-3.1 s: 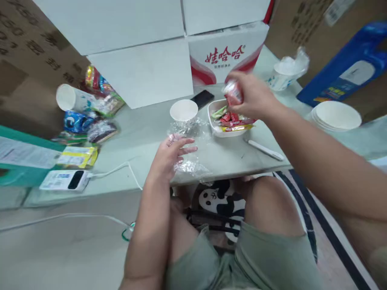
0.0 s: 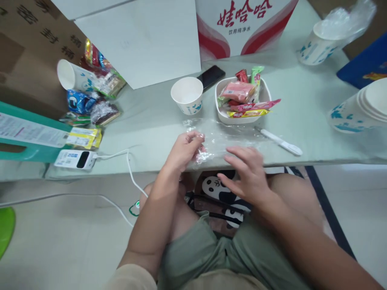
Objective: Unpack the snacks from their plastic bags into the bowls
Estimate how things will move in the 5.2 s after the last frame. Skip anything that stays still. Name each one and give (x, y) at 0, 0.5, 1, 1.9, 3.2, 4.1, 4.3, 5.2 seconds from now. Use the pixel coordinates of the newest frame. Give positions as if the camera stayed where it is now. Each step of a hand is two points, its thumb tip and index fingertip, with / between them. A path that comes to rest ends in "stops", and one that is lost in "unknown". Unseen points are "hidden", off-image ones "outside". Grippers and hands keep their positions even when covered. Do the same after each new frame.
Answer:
clear plastic wrap: (221, 142) (216, 153) (214, 149) (214, 155) (229, 145) (232, 144) (232, 147) (228, 144)
left hand: (208, 135)/(203, 142) (206, 141)/(202, 147) (189, 128)/(184, 133) (187, 123)/(180, 131) (194, 127)/(187, 122) (184, 114)/(183, 132) (196, 120)/(192, 123) (197, 140)/(194, 116)
right hand: (225, 171)/(225, 160) (229, 168)/(222, 168) (233, 169)/(223, 165) (266, 126)/(264, 132) (264, 136)/(267, 131) (291, 129)/(282, 130) (280, 134)/(278, 136) (277, 147)/(278, 132)

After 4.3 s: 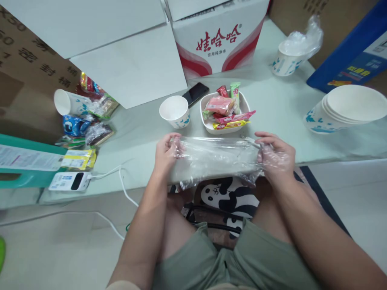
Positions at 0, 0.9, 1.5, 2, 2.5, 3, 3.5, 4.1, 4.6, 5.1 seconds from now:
clear plastic wrap: (218, 160) (213, 157) (211, 162) (215, 171) (210, 157) (216, 157) (215, 152) (181, 108) (177, 116) (174, 115)
left hand: (182, 138)/(179, 139) (184, 155)/(181, 133) (179, 146)/(191, 136) (201, 149)/(202, 155) (211, 159)/(208, 147) (202, 149)/(203, 150) (214, 155)/(210, 149) (183, 105)/(181, 97) (184, 121)/(184, 118) (114, 124)/(108, 119)
right hand: (259, 144)/(257, 145) (260, 155)/(259, 141) (213, 156)/(218, 156) (234, 149)/(226, 156) (219, 153)/(225, 146) (228, 151)/(227, 150) (217, 159)/(220, 157) (215, 158)/(213, 159) (206, 167)/(206, 171) (194, 170)/(198, 176)

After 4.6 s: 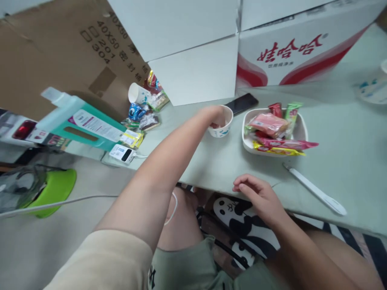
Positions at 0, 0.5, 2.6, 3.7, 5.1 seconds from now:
clear plastic wrap: (148, 121) (152, 121) (229, 159) (240, 171) (239, 163)
brown and green snack packets: (150, 122) (153, 122) (228, 159) (243, 172) (243, 164)
white utility knife: (316, 190) (316, 190) (257, 189) (337, 189) (337, 189)
left hand: (224, 127)/(224, 125) (164, 115)/(160, 110) (226, 160)/(222, 146) (234, 169)/(235, 170) (206, 155)/(204, 152)
right hand: (236, 184)/(235, 188) (222, 181)/(224, 188) (257, 191)/(258, 198) (244, 181)/(244, 167) (293, 176)/(292, 176)

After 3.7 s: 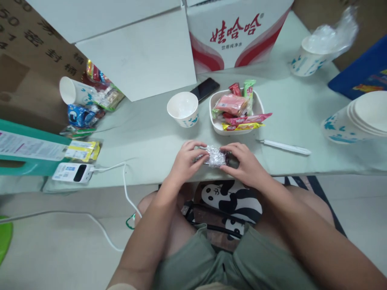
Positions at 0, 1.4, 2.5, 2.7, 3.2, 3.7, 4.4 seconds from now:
clear plastic wrap: (215, 156) (212, 149) (217, 153) (219, 159) (206, 171) (197, 178) (197, 168)
brown and green snack packets: (218, 157) (216, 149) (226, 153) (225, 157) (217, 161) (214, 161) (219, 155)
left hand: (209, 156)/(210, 157) (179, 150)/(177, 147) (195, 148)/(196, 143) (187, 149)/(187, 150) (183, 166)/(178, 171) (200, 152)/(199, 157) (193, 144)/(199, 147)
right hand: (221, 165)/(218, 152) (258, 148)/(258, 149) (244, 156)/(241, 159) (246, 161)/(242, 162) (233, 174)/(231, 172) (224, 172)/(212, 170) (219, 167)/(216, 145)

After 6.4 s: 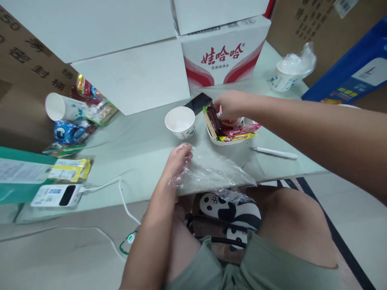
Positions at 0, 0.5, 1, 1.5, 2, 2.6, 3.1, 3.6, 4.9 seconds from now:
clear plastic wrap: (212, 172) (209, 176) (225, 173) (229, 178) (214, 181) (212, 171) (188, 166) (200, 179) (226, 180)
left hand: (195, 146)/(188, 153) (187, 146)/(183, 155) (185, 159)/(181, 160) (192, 152)/(189, 151) (216, 169)/(211, 165) (192, 152)/(191, 153) (160, 147)/(157, 151) unknown
right hand: (211, 110)/(218, 110) (247, 182)/(245, 164) (263, 144)/(263, 144) (268, 154)/(268, 150) (224, 164)/(217, 159) (239, 150)/(232, 154) (258, 158)/(257, 147) (254, 153)/(229, 158) (250, 159)/(252, 156)

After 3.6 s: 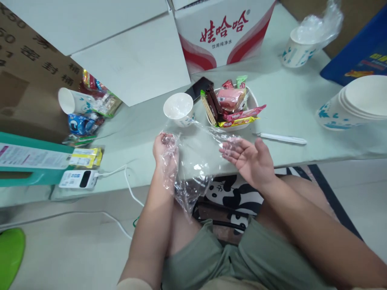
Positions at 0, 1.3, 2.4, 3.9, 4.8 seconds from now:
clear plastic wrap: (195, 165) (222, 166) (220, 154) (212, 158) (214, 156)
right hand: (249, 138)/(225, 144) (247, 145)/(250, 143) (252, 150)/(256, 136) (219, 150)/(218, 147) (223, 153)/(225, 139)

